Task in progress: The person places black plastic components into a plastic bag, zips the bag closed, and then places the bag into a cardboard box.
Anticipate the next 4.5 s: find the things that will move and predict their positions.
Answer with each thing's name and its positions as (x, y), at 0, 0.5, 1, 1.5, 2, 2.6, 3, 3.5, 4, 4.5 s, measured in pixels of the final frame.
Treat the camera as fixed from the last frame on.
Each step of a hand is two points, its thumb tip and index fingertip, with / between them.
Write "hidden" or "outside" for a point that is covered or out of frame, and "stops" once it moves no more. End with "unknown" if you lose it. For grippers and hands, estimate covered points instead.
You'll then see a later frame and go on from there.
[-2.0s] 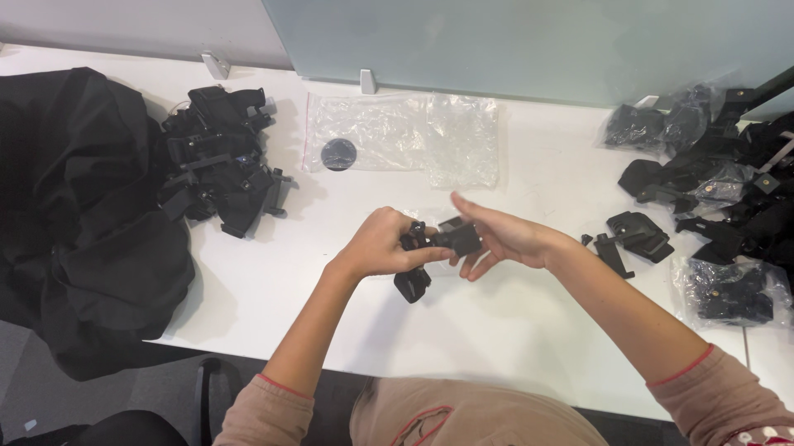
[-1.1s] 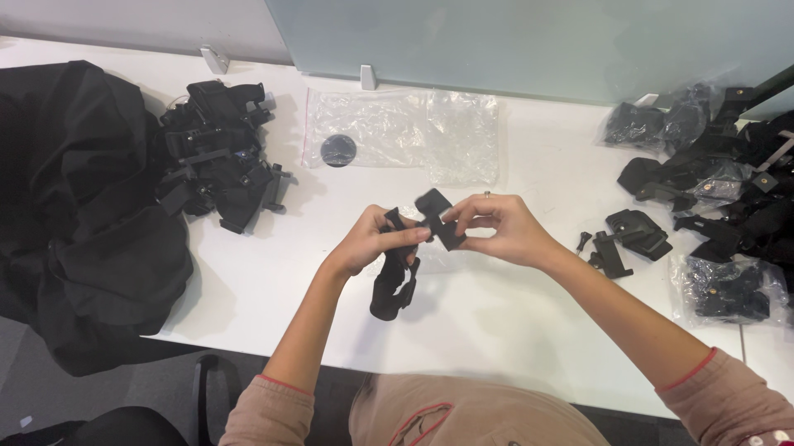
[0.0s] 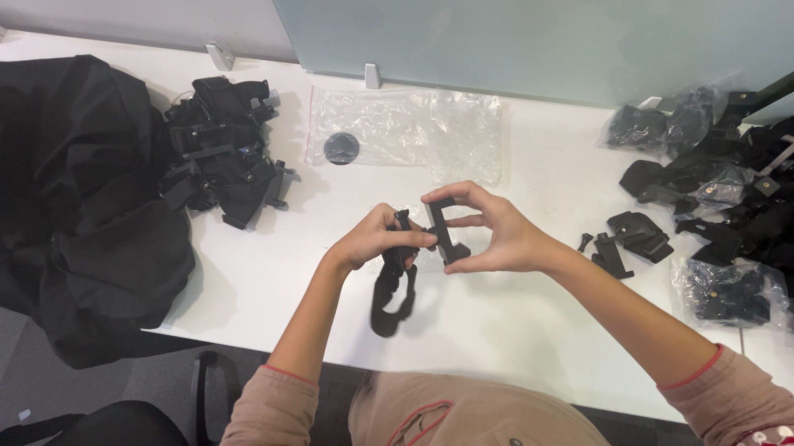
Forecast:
black head strap with mount: (396, 266) (387, 262) (402, 241) (425, 235) (434, 234) (444, 248) (451, 242) (451, 237) (458, 238) (481, 233)
black plastic phone clamp: (444, 230) (445, 229) (468, 223) (501, 225) (510, 235) stops
left hand: (429, 242)/(421, 251) (415, 221)/(418, 237) (398, 195)/(411, 203) (418, 198)/(425, 197) (418, 191)/(419, 179) (414, 200)/(442, 212) (454, 238)/(451, 211) (457, 237)/(446, 202) (463, 232)/(448, 204) (445, 228)/(456, 209)
right hand: (450, 271)/(430, 203) (450, 248)/(454, 236) (480, 237)/(492, 243) (502, 245)/(512, 249) (448, 272)/(453, 241) (461, 259)/(466, 257) (465, 245)/(479, 225) (477, 234)/(482, 212) (476, 235)/(466, 226) (487, 224)/(494, 214)

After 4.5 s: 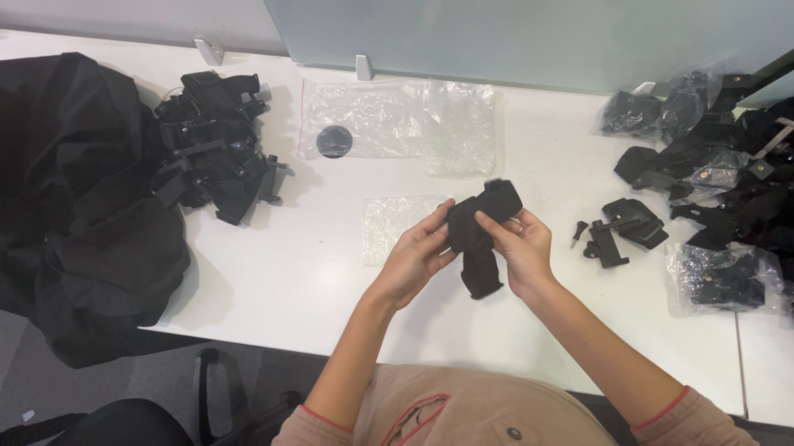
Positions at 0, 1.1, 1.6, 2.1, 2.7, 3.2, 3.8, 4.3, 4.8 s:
black head strap with mount: (478, 227) (468, 221) (470, 230) (475, 214) (468, 224) (451, 211) (453, 237) (455, 225) (470, 222)
left hand: (441, 223)/(452, 203) (433, 218)/(449, 205) (451, 228)/(446, 218) (445, 212)/(420, 235) (472, 219)/(475, 212) (433, 187)/(453, 193) (408, 198)/(451, 217) (440, 213)/(447, 216) (449, 209)/(458, 219)
right hand: (483, 217)/(490, 207) (521, 200)/(499, 217) (472, 249)/(465, 198) (469, 235)/(466, 193) (466, 251)/(459, 200) (472, 251)/(481, 217) (469, 231)/(461, 206) (502, 202)/(516, 192) (498, 229)/(477, 230)

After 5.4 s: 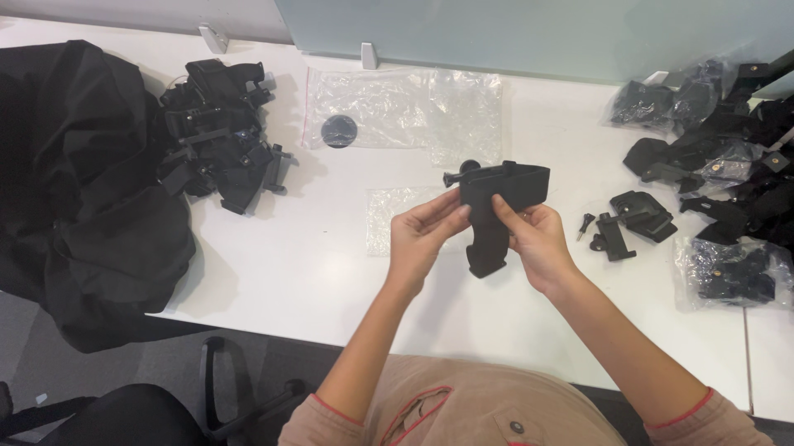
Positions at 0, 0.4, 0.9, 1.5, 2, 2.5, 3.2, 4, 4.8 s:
black head strap with mount: (494, 202) (480, 207) (473, 198) (472, 202) (486, 223) (510, 225) (511, 223) (463, 220) (452, 206)
small clear zip bag: (401, 217) (401, 217) (401, 217) (401, 217) (401, 217) (401, 217) (422, 173) (405, 193) (394, 203)
left hand: (463, 212)/(461, 192) (467, 210)/(463, 200) (455, 193)/(465, 194) (464, 199)/(456, 180) (462, 237)/(481, 220) (463, 252)/(459, 217) (432, 229)/(433, 220) (429, 238)/(441, 176) (437, 236)/(448, 191)
right hand: (500, 200)/(491, 205) (514, 192)/(499, 180) (486, 215)/(481, 195) (490, 228)/(477, 232) (526, 201)/(488, 222) (531, 203)/(512, 213) (536, 206)/(513, 208) (483, 207)/(474, 200) (469, 220)/(470, 199)

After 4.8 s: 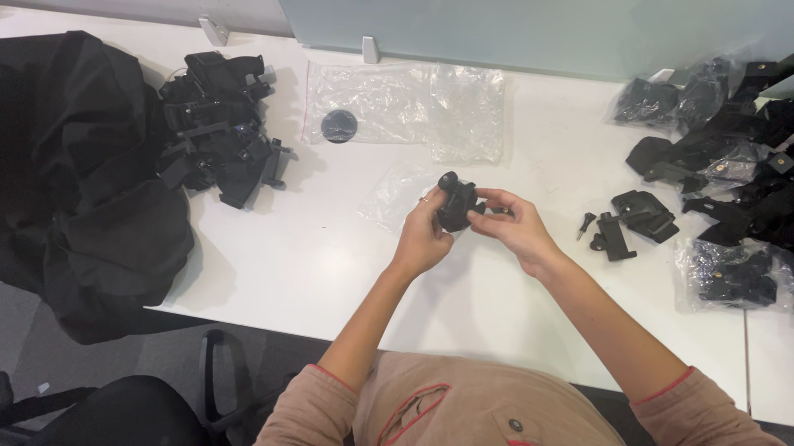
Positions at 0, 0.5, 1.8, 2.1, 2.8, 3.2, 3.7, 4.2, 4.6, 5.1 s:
black head strap with mount: (457, 203) (468, 205) (454, 230) (452, 230) (449, 227) (448, 227) (446, 228) (448, 227) (447, 231) (447, 239)
black plastic phone clamp: hidden hidden (504, 212) (502, 213) (483, 221) (471, 219) (460, 221) (463, 213) hidden hidden
small clear zip bag: (403, 201) (465, 199) (467, 228) (463, 228) (454, 226) (450, 224) (444, 221) (447, 221) (444, 225) (450, 236)
left hand: (441, 234)/(452, 187) (448, 236)/(474, 194) (431, 234)/(448, 202) (430, 233)/(451, 204) (438, 244)/(445, 202) (437, 243)/(444, 202) (437, 241)/(441, 200) (440, 243)/(449, 205) (437, 244)/(447, 203) (423, 223)/(436, 215)
right hand: (473, 217)/(475, 196) (481, 210)/(503, 210) (510, 194)/(517, 188) (499, 231)/(510, 206) (475, 218)/(483, 213) (467, 208)/(479, 211) (456, 220)/(460, 216) (458, 221)/(474, 210) (454, 218)/(456, 212) (484, 254)/(492, 239)

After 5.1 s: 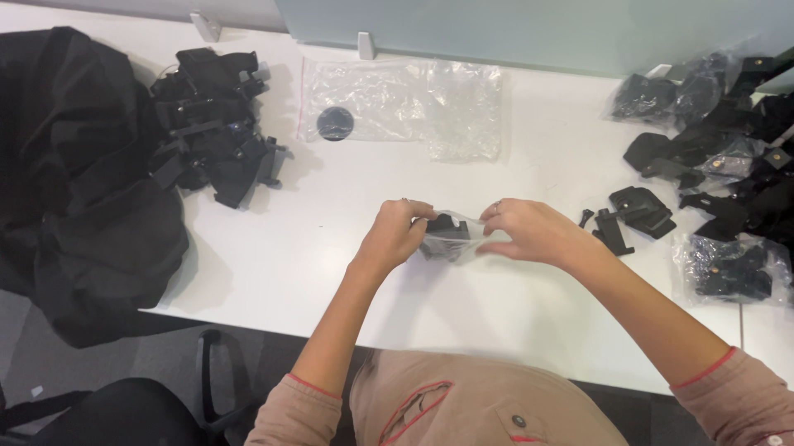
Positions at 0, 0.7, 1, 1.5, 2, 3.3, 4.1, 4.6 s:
black head strap with mount: (444, 237) (477, 218) (467, 212) stops
small clear zip bag: (450, 235) (479, 216) (472, 210) (467, 213) stops
left hand: (421, 221)/(433, 213) (440, 218)/(445, 213) (435, 209)/(433, 190) (431, 205)/(430, 202) (439, 209)/(438, 205) (442, 212)/(437, 209) (456, 215)/(451, 213) (461, 217)/(459, 214)
right hand: (482, 251)/(490, 236) (518, 206)/(520, 197) (525, 204)/(518, 193) (517, 203)/(517, 200) (506, 210)/(504, 199) (492, 213)/(497, 209) (480, 223)/(482, 215) (476, 220)/(479, 215)

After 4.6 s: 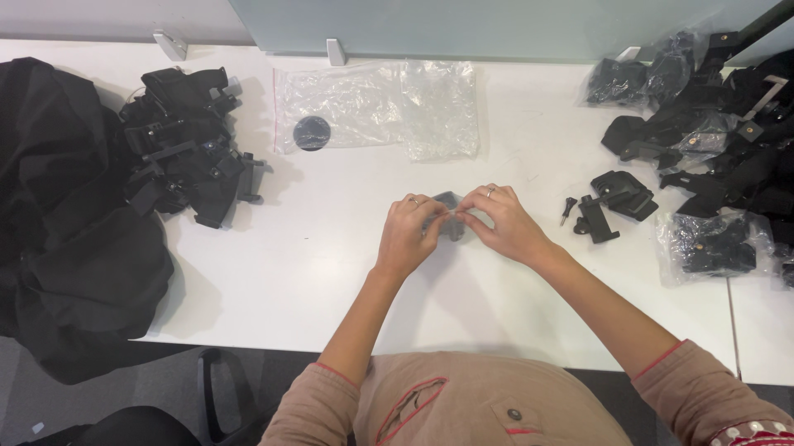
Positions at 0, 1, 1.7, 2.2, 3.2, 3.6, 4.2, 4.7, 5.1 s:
black head strap with mount: (448, 217) (447, 218) (494, 243) (520, 289) (574, 301) (695, 341) outside outside outside
small clear zip bag: (449, 217) (450, 217) (506, 230) (524, 263) (566, 275) (685, 315) outside outside outside
left hand: (444, 218)/(442, 214) (446, 224)/(416, 220) (509, 219)/(493, 218) (497, 219)/(488, 219) (588, 306)/(561, 274) (718, 347)/(672, 312) outside outside outside
right hand: (459, 219)/(462, 214) (465, 215)/(507, 213) (541, 239)/(514, 191) (544, 310)/(500, 246) (592, 300)/(572, 281) (725, 344)/(684, 315) outside outside outside

